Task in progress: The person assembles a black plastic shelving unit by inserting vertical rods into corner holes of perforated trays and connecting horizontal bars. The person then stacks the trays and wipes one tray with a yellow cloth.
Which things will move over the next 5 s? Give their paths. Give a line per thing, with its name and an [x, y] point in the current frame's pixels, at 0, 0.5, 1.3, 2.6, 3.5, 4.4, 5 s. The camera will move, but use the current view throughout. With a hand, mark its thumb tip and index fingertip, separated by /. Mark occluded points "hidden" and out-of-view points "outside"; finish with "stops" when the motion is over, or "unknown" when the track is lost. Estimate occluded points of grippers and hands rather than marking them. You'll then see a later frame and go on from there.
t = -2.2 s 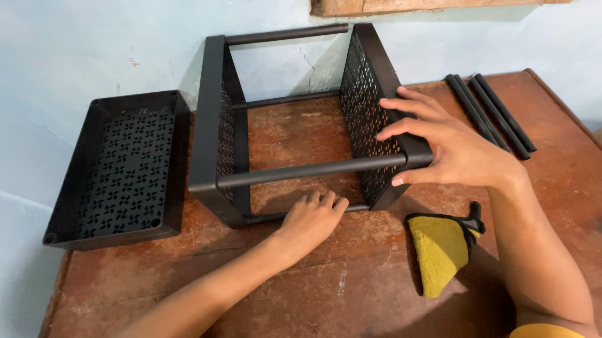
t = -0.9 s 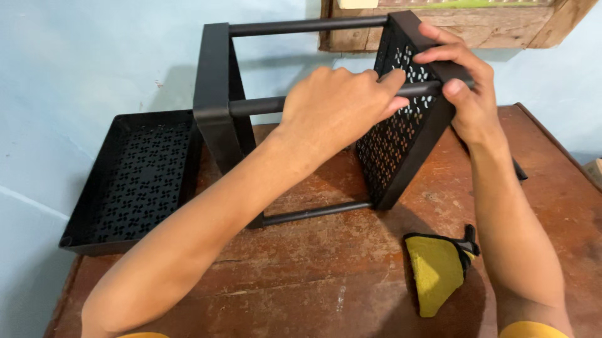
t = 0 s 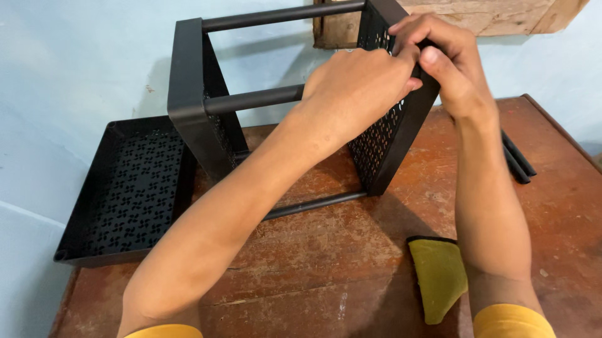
black perforated tray: [393, 117] [389, 105] [401, 101] [486, 94] [259, 84] [59, 159] [108, 186]
black perforated tray with rods: [205, 108] [197, 107] [180, 114] [301, 170] [305, 183] stops
black plastic rod: [282, 15] [266, 10] [245, 20] [237, 73] hidden [205, 99] [205, 99]
black plastic rod: [310, 92] [300, 91] [280, 91] [210, 121] [204, 156] stops
left hand: [416, 84]/[399, 54] [403, 90]/[393, 61] [344, 93]/[331, 64] [224, 114]/[222, 119] [47, 141]/[82, 124] outside [64, 189]/[70, 172]
right hand: [425, 56]/[407, 56] [413, 56]/[404, 55] [422, 78]/[448, 35] [480, 157]/[490, 148] [313, 148]/[250, 154] [147, 206]/[116, 165] [148, 209]/[170, 172]

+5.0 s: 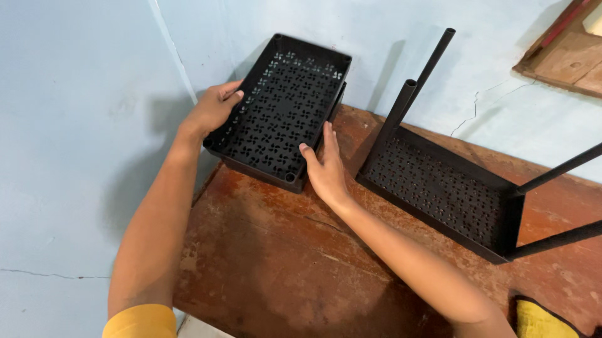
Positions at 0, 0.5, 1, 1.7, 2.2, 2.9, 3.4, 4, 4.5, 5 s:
black perforated tray with rods: [440, 192] [440, 192] [440, 192] [440, 192] [440, 192] [440, 192] [440, 192] [466, 200] [490, 208] [478, 204]
black plastic rod: [428, 70] [428, 70] [428, 70] [428, 70] [428, 70] [428, 70] [428, 70] [428, 70] [428, 70] [442, 90]
black plastic rod: [390, 127] [390, 127] [390, 127] [390, 127] [390, 127] [390, 127] [390, 127] [437, 152] [452, 159] [452, 159]
left hand: [242, 93]/[249, 81] [245, 95]/[249, 84] [251, 94]/[252, 79] [247, 97]/[248, 81] [244, 100]/[251, 87] [244, 88]/[239, 79] [386, 114]/[372, 78] [442, 161]/[446, 147] [411, 124]/[410, 109] [426, 142]/[422, 132]
right hand: [302, 144]/[328, 120] [304, 139]/[328, 120] [306, 140]/[329, 121] [308, 140]/[330, 123] [311, 139]/[332, 122] [306, 150]/[329, 122] [437, 195]/[474, 152] [502, 173]/[526, 144] [446, 120]/[458, 103] [424, 99]/[421, 106]

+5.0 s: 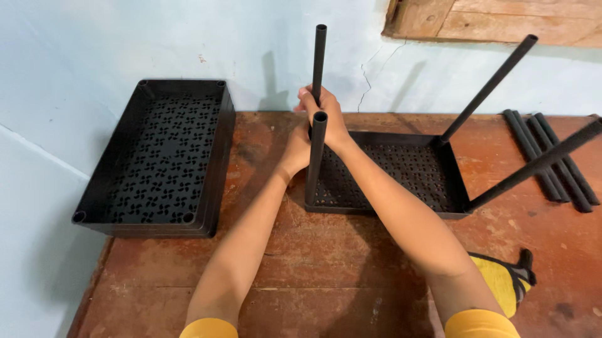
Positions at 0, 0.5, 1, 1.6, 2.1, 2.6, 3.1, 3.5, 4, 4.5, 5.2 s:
black plastic rod: [318, 75] [319, 76] [324, 71] [326, 70] [327, 72] [331, 71] [328, 75] [318, 73] [329, 70] [325, 65] [332, 71]
left hand: [325, 129]/[320, 119] [325, 132]/[320, 127] [323, 135]/[323, 130] [323, 134]/[316, 118] [324, 136]/[320, 129] [325, 134]/[322, 129] [327, 137]/[320, 135] [327, 138]/[320, 137] [324, 134]/[319, 131] [326, 137]/[319, 135] [325, 133]/[319, 130]
right hand: [300, 91]/[303, 98] [300, 79]/[314, 105] [299, 81]/[319, 101] [306, 84]/[315, 109] [302, 90]/[323, 107] [309, 81]/[321, 107] [302, 92]/[322, 107] [298, 97]/[322, 106] [308, 87]/[316, 114] [303, 99]/[326, 108] [307, 91]/[317, 115]

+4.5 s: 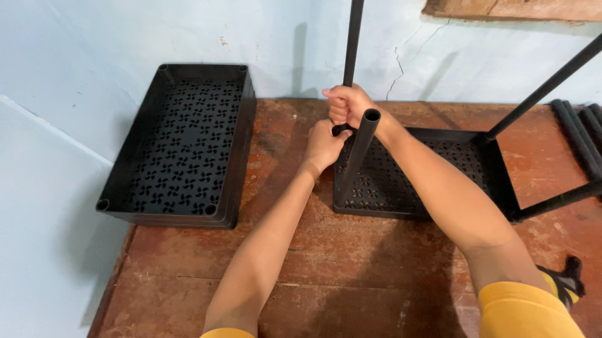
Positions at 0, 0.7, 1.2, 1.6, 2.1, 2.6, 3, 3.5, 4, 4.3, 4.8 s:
black perforated tray with rods: [423, 174] [425, 171] [413, 173] [405, 176] [377, 167] [378, 161] stops
black plastic rod: [352, 52] [360, 58] [376, 30] [384, 39] [433, 46] [502, 75] outside outside outside outside outside
left hand: [350, 131]/[342, 129] [349, 127]/[343, 123] [349, 131]/[344, 125] [343, 129]/[340, 124] [323, 120]/[313, 114] [330, 119]/[321, 109] [331, 119]/[325, 109] stops
right hand: [327, 90]/[352, 100] [332, 81]/[343, 108] [349, 36]/[367, 62] [355, 49]/[385, 73] [381, 83]/[404, 112] [507, 135]/[468, 150] outside outside outside outside outside

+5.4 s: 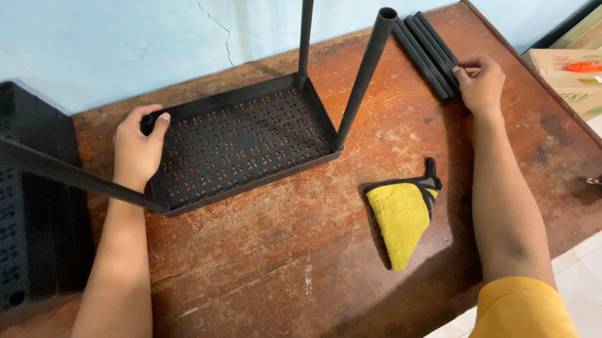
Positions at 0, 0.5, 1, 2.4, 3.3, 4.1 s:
black perforated tray with rods: [242, 143] [241, 142] [244, 141] [242, 145] [238, 152] [147, 186]
black plastic rod: [440, 47] [434, 64] stops
black plastic rod: [77, 176] [77, 176] [77, 176] [82, 177] [122, 160] [210, 69]
left hand: [166, 117]/[159, 109] [164, 115]/[158, 108] [166, 116]/[156, 107] [79, 130]/[111, 126] [165, 178]/[170, 161] [20, 191]/[104, 162]
right hand: [457, 69]/[462, 65] [473, 56]/[479, 48] [513, 7]/[509, 11] [69, 203]/[46, 161] [61, 178]/[129, 191] outside/[256, 18]

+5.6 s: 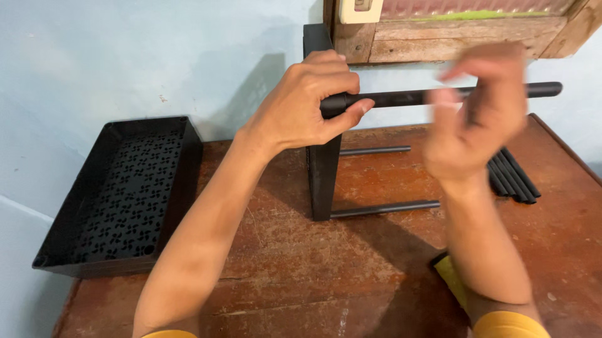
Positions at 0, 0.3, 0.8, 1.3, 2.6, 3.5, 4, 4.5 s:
black perforated tray with rods: [323, 136] [324, 134] [316, 138] [311, 140] [304, 137] [305, 139] [302, 140] [312, 139]
black plastic rod: [451, 95] [453, 90] [434, 96] [425, 86] [427, 90] [444, 83] [440, 97] [449, 99]
left hand: [368, 106]/[351, 104] [356, 95]/[348, 95] [347, 87]/[336, 99] [335, 81]/[329, 88] [315, 78]/[323, 82] [331, 93]/[331, 90] [327, 80]/[333, 87] [347, 83]/[335, 95]
right hand: [446, 82]/[452, 78] [378, 109]/[388, 90] [347, 113]/[362, 96] [334, 104]/[368, 86] [334, 110]/[344, 90] [365, 108]/[405, 91] [395, 112]/[420, 108] [406, 114]/[436, 107]

